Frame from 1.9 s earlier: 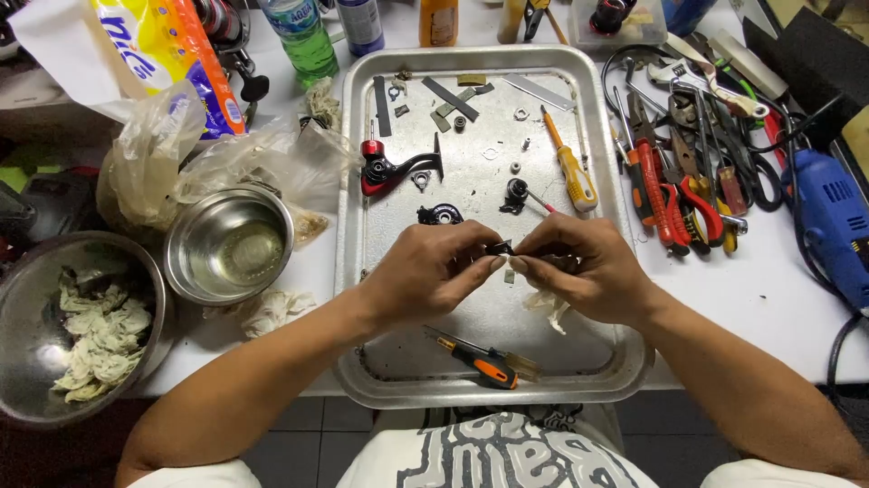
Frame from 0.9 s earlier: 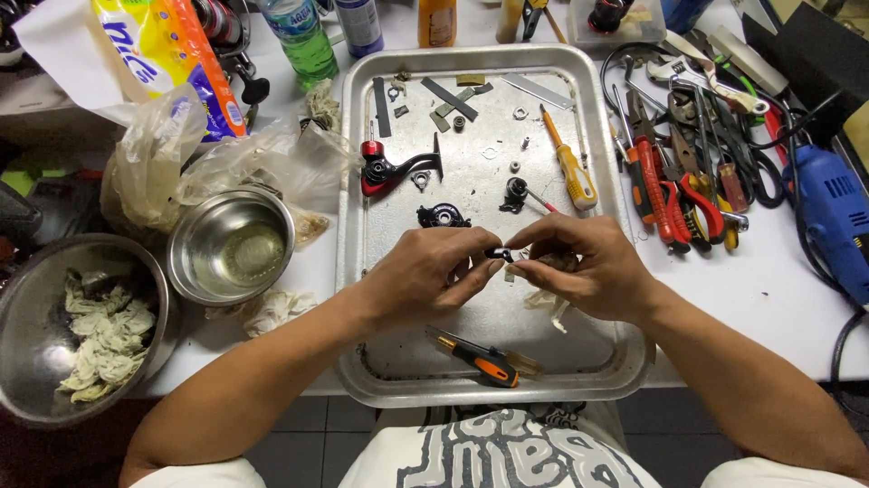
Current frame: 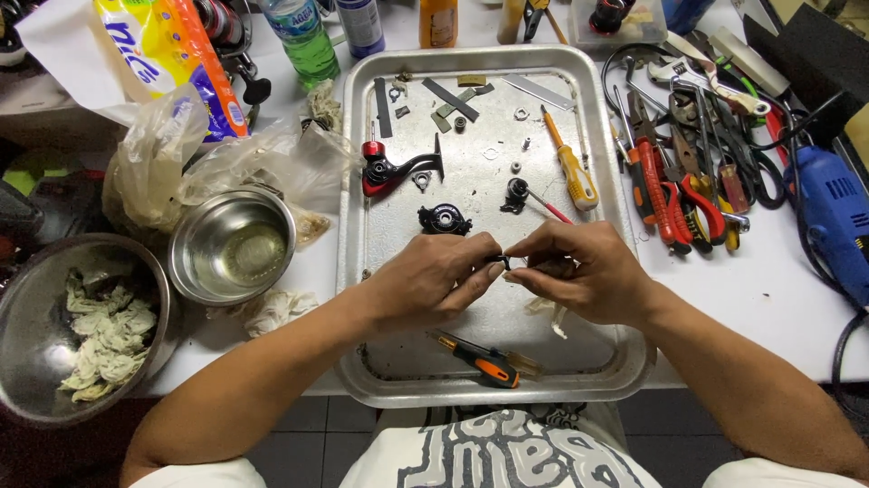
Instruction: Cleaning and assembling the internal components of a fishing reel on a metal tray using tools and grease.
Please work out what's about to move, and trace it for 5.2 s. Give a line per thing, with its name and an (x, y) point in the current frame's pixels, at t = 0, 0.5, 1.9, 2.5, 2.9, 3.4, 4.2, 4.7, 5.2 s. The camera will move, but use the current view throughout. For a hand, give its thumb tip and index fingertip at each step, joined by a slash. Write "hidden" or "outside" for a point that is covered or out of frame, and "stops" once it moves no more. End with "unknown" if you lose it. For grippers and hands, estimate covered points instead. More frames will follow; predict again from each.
crumpled white tissue: (549, 305) (546, 312) (543, 318) (549, 312) (550, 308) (549, 306) (554, 297) (543, 301) (563, 288)
left hand: (497, 271)/(508, 265) (495, 270)/(502, 277) (495, 263)/(490, 292) (494, 267)/(506, 261) (493, 266)/(502, 260) (495, 265)/(507, 256) (500, 272)/(504, 265) (505, 277)/(501, 274) (500, 271)/(502, 264)
right hand: (514, 277)/(510, 259) (507, 275)/(508, 257) (503, 283)/(504, 265) (514, 280)/(515, 259) (516, 281)/(513, 260) (515, 272)/(511, 254) (526, 270)/(529, 250) (508, 281)/(513, 276) (535, 255)/(529, 245)

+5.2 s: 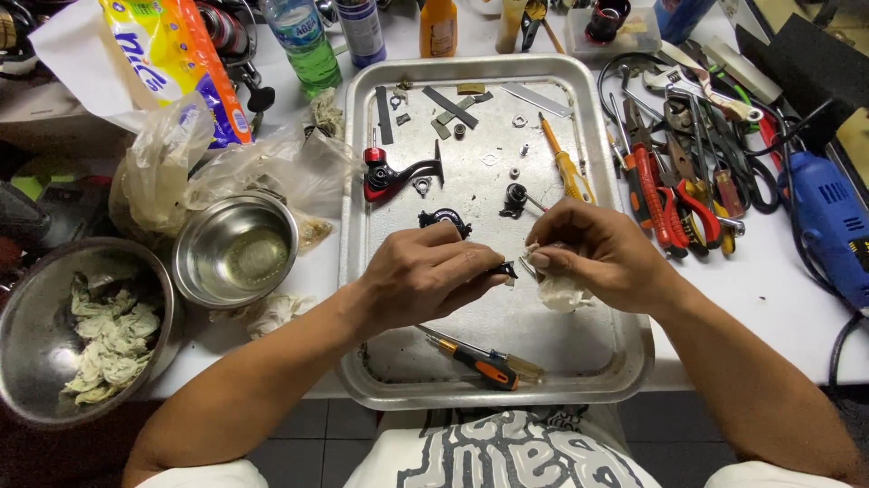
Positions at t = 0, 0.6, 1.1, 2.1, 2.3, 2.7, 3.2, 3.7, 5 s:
crumpled white tissue: (561, 290) (527, 295) (527, 291) (542, 290) (540, 293) (540, 295) (543, 295) (540, 293) (543, 278)
left hand: (498, 274)/(501, 267) (496, 268)/(500, 266) (505, 272)/(508, 272) (497, 262)/(500, 254) (500, 267)/(502, 259) (501, 268)/(504, 258) (498, 271)/(502, 252) (494, 258)/(503, 245) (499, 276)/(511, 258)
right hand: (534, 258)/(527, 248) (509, 277)/(496, 263) (512, 270)/(504, 266) (515, 279)/(504, 250) (516, 270)/(505, 250) (518, 270)/(504, 252) (520, 264)/(508, 245) (511, 270)/(502, 256) (512, 272)/(513, 248)

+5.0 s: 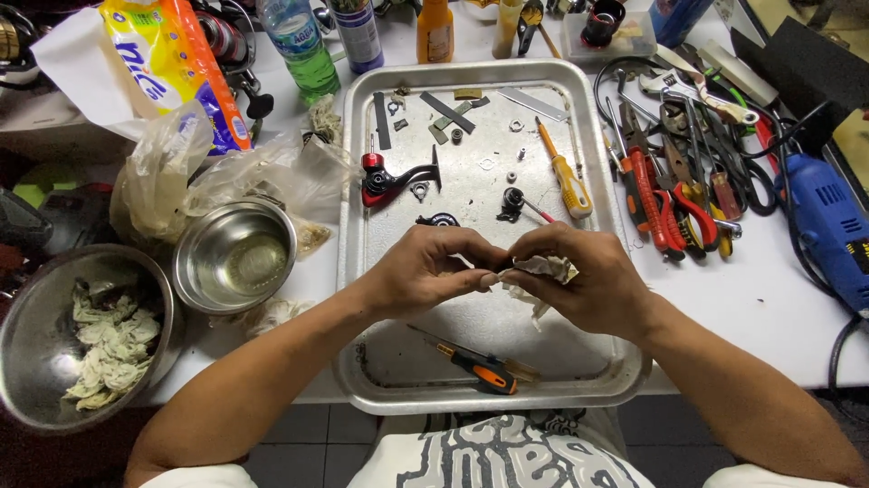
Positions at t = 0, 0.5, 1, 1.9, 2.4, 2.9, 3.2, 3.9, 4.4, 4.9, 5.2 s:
small black reel part: (497, 268) (495, 272) (499, 260) (502, 261) (502, 261) (498, 262) (487, 261) (492, 278) (492, 291) (497, 268) (497, 268)
crumpled white tissue: (539, 282) (536, 289) (545, 280) (551, 284) (550, 278) (548, 283) (551, 282) (550, 284) (553, 300) (548, 282) (547, 281)
left hand: (495, 280)/(507, 262) (496, 291)/(504, 268) (494, 276)/(506, 238) (493, 269)/(500, 250) (494, 271)/(501, 251) (490, 268)/(494, 244) (484, 269)/(487, 247) (488, 271)/(507, 218) (486, 279)/(516, 236) (493, 271)/(501, 259) (494, 272)/(502, 262)
right hand: (508, 276)/(509, 252) (512, 280)/(511, 264) (533, 250)/(526, 231) (512, 265)/(499, 253) (510, 265)/(499, 254) (507, 276)/(510, 277) (535, 251)/(512, 240) (512, 278)/(496, 257) (508, 290)/(485, 274) (510, 280)/(498, 258) (511, 281)/(498, 258)

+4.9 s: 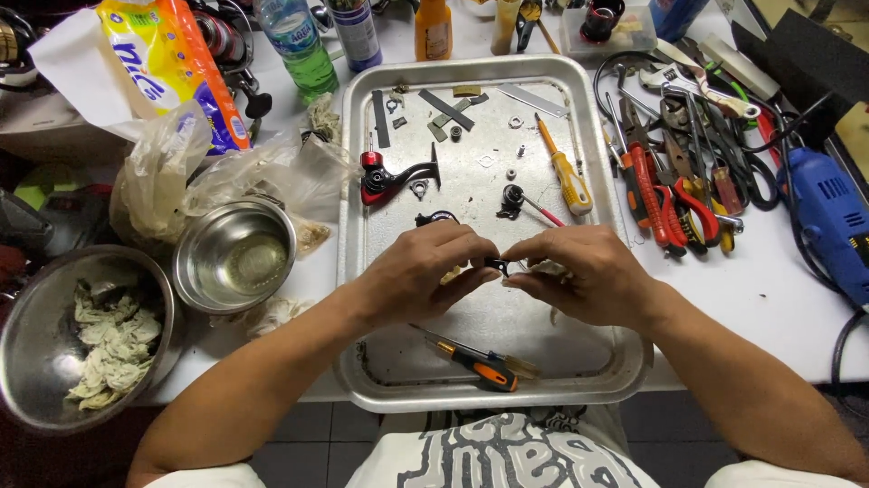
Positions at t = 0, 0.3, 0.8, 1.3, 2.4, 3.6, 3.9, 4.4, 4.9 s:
left hand: (493, 269)/(501, 256) (494, 269)/(502, 259) (492, 271)/(499, 263) (493, 276)/(498, 267) (487, 277)/(493, 272) (485, 273)/(491, 267) (490, 280)/(490, 273) stops
right hand: (511, 277)/(498, 256) (511, 278)/(498, 255) (509, 276)/(498, 259) (508, 276)/(497, 258) (507, 279)/(494, 263) (516, 272)/(503, 245) (518, 268)/(514, 247) (500, 291)/(494, 265) (509, 274)/(500, 271)

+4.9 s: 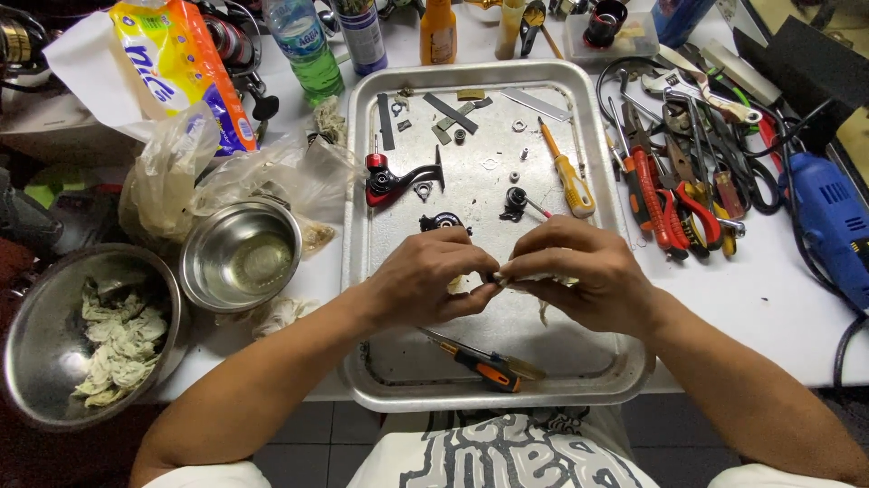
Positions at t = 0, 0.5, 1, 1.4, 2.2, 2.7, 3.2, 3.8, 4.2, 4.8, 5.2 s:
small black reel part: (493, 277) (497, 272) (500, 274) (502, 270) (505, 274) (503, 270) (504, 269) (508, 261) (506, 266) (495, 254) (501, 258)
left hand: (496, 286)/(499, 276) (492, 277)/(497, 270) (494, 275)/(496, 274) (492, 264)/(498, 269) (500, 277)/(508, 265) (501, 276)/(502, 267) (490, 269)/(502, 263) (498, 278)/(504, 249) (497, 266)/(507, 254) (495, 264)/(505, 244) (497, 269)/(503, 239)
right hand: (513, 275)/(504, 272) (528, 275)/(524, 270) (526, 270)/(517, 262) (520, 274)/(512, 263) (515, 282)/(504, 274) (508, 279)/(501, 264) (512, 278)/(506, 257) (512, 269)/(514, 257) (508, 273)/(509, 270) (528, 252)/(517, 236) (509, 274)/(509, 255)

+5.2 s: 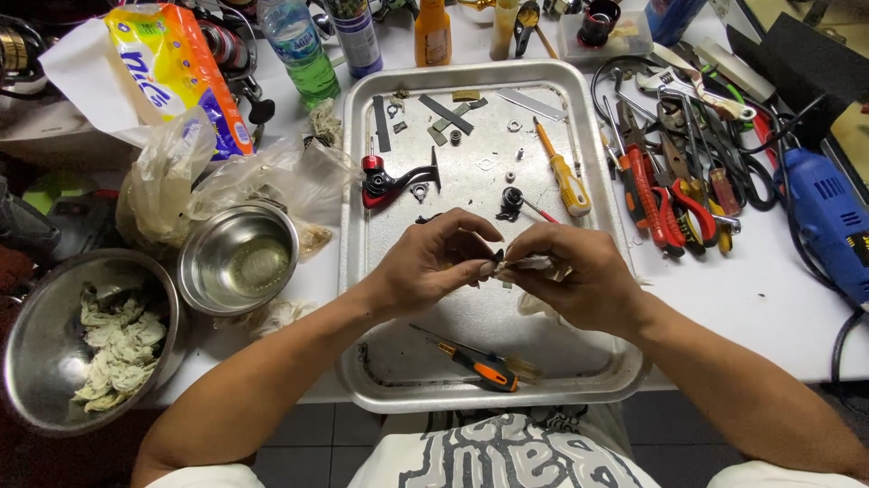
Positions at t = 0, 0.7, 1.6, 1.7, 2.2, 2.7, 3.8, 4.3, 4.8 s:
small black reel part: (497, 258) (500, 263) (508, 270) (506, 268) (499, 267) (505, 261) (501, 266) (488, 240) (493, 265)
crumpled white tissue: (538, 291) (542, 293) (551, 299) (549, 297) (537, 296) (540, 301) (538, 296) (533, 319) (536, 311)
left hand: (493, 269)/(499, 238) (495, 275)/(501, 233) (503, 292)/(513, 271) (502, 291)/(510, 268) (498, 283)/(502, 263) (495, 271)/(510, 277) (493, 274)/(503, 271) (480, 251)/(486, 245) (484, 270)/(480, 272)
right hand: (505, 273)/(505, 254) (515, 250)/(507, 251) (516, 255)/(504, 256) (516, 258)/(505, 252) (505, 258)/(498, 252) (506, 276)/(500, 246) (510, 256)/(508, 259) (498, 279)/(509, 293) (506, 267)/(500, 260)

